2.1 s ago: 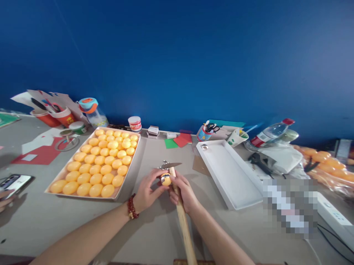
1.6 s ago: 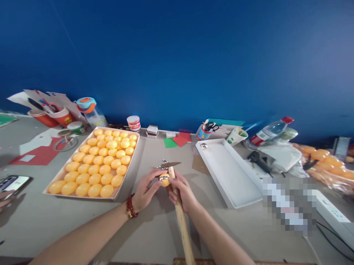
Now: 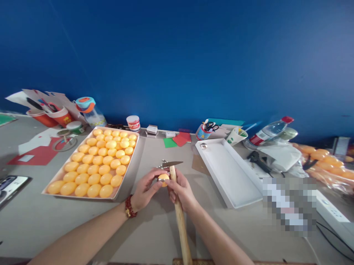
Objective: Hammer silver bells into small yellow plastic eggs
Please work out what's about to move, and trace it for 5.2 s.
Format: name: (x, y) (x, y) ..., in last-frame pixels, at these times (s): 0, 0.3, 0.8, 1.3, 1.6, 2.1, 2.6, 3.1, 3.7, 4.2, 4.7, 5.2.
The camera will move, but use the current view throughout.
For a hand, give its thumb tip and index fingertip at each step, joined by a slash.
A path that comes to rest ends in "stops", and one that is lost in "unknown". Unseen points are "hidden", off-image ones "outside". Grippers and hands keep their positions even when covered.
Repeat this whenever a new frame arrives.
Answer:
wooden-handled hammer: (178, 205) (178, 205) (179, 205) (176, 200) (175, 198) (179, 197) (183, 196) (181, 193) (182, 194) (179, 196) (187, 195) (204, 180)
yellow plastic egg with silver bell: (164, 180) (163, 178) (163, 178) (164, 179) (165, 178) (163, 178) (157, 170) stops
left hand: (161, 181)/(167, 175) (163, 184)/(165, 172) (163, 184)/(166, 174) (165, 185)/(167, 174) (166, 184)/(168, 174) (163, 182)/(166, 171) (159, 174)/(161, 165) (158, 173)/(161, 164) (159, 173)/(162, 163) (160, 175)/(163, 164) (159, 174)/(161, 163) (156, 172)/(160, 166)
right hand: (166, 178)/(166, 172) (169, 175)/(166, 170) (167, 177)/(166, 172) (169, 174)/(166, 176) (165, 177)/(165, 174) (173, 169)/(169, 169) (170, 179)/(168, 183) (170, 181)/(167, 181) (170, 181)/(166, 179) (167, 184)/(163, 179) (176, 173)/(172, 172) (204, 171)/(200, 170)

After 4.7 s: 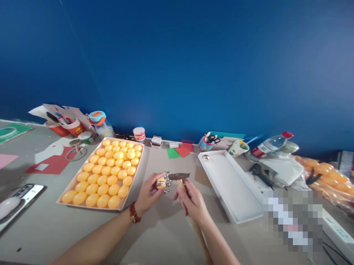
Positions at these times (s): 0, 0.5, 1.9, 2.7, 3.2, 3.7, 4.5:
wooden-handled hammer: (190, 209) (207, 197) (181, 208) (181, 207) (181, 206) (187, 202) (175, 191)
left hand: (164, 187)/(165, 175) (161, 185)/(165, 178) (161, 184)/(164, 176) (161, 185)/(166, 181) (160, 183)/(165, 184) (157, 178)/(160, 183) (156, 180)/(164, 183)
right hand: (180, 187)/(176, 186) (206, 188)/(202, 186) (177, 202)/(174, 196) (171, 194)/(171, 191) (169, 192)/(171, 188) (178, 191)/(177, 186) (173, 190)/(171, 183)

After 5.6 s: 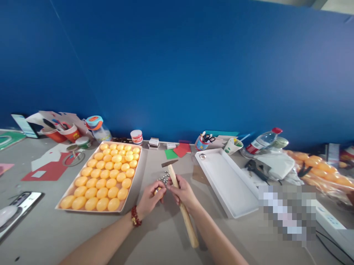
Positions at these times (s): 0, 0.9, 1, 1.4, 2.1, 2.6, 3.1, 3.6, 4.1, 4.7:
yellow plastic egg with silver bell: (158, 192) (158, 193) (159, 194) (160, 195) (161, 197) (161, 197) (161, 196) (162, 197) (163, 186) (165, 187)
left hand: (165, 188)/(164, 192) (165, 188)/(164, 191) (165, 189)/(164, 192) (166, 189)/(164, 193) (166, 187)/(165, 193) (166, 187)/(165, 194) (165, 188)/(163, 194) (165, 186)/(169, 193) (162, 186)/(167, 181) (164, 191)/(167, 182)
right hand: (168, 185)/(170, 180) (167, 187)/(169, 183) (167, 188)/(169, 184) (168, 191)/(169, 187) (168, 191)/(169, 186) (168, 191)/(169, 186) (167, 192)/(169, 188) (168, 191)/(170, 192) (174, 184)/(176, 187) (175, 185)/(176, 190)

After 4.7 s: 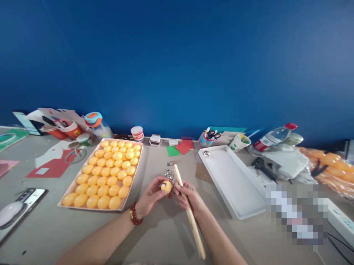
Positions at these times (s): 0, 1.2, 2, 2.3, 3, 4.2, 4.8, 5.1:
wooden-handled hammer: (186, 202) (184, 195) (181, 206) (182, 207) (180, 205) (181, 202) (180, 205) (181, 206)
yellow plastic egg with silver bell: (166, 187) (159, 182) (168, 191) (169, 192) (168, 192) (169, 194) (167, 194) (167, 192)
left hand: (166, 191)/(168, 181) (158, 179)/(163, 178) (170, 199)/(169, 183) (170, 199)/(170, 184) (168, 200)/(169, 186) (167, 201)/(171, 192) (171, 206)/(168, 185) (168, 199)/(170, 185)
right hand: (176, 185)/(178, 190) (173, 183)/(175, 184) (172, 185)/(170, 184) (173, 185)/(171, 186) (171, 195)/(168, 183) (172, 195)/(169, 183) (171, 190)/(168, 182) (173, 186)/(170, 185)

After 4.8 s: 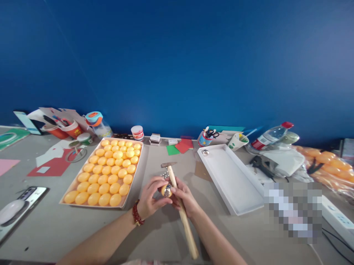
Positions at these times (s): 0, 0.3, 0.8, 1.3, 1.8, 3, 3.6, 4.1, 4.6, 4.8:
left hand: (171, 203)/(168, 183) (168, 196)/(170, 182) (169, 196)/(170, 183) (169, 198)/(170, 182) (168, 196)/(170, 183) (166, 192)/(169, 181) (165, 190)/(169, 184) (165, 188)/(169, 184) (167, 193)/(171, 184) (167, 193)/(170, 183)
right hand: (171, 187)/(168, 180) (172, 183)/(169, 182) (169, 189)/(167, 180) (170, 185)/(168, 180) (169, 187)/(167, 180) (170, 187)/(173, 174) (169, 189)/(169, 175) stops

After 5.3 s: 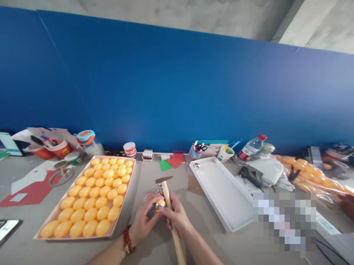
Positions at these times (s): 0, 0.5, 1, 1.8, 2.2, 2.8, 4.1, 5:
wooden-handled hammer: (171, 216) (171, 217) (172, 218) (183, 211) (179, 215) (176, 219) (176, 218) (176, 215)
yellow plastic egg with silver bell: (160, 205) (159, 204) (159, 204) (146, 195) hidden hidden (151, 205) (152, 197)
left hand: (160, 212)/(163, 200) (160, 212)/(162, 200) (159, 211)/(162, 199) (150, 198)/(150, 191) (158, 209)/(161, 208) (158, 209)/(161, 210) (159, 205)/(158, 204) (155, 200)/(154, 191)
right hand: (160, 207)/(161, 194) (161, 205)/(161, 195) (163, 204)/(161, 194) (174, 191)/(176, 186) (168, 199)/(169, 192) (164, 205)/(165, 198) (164, 202)/(165, 195) (165, 200)/(164, 198)

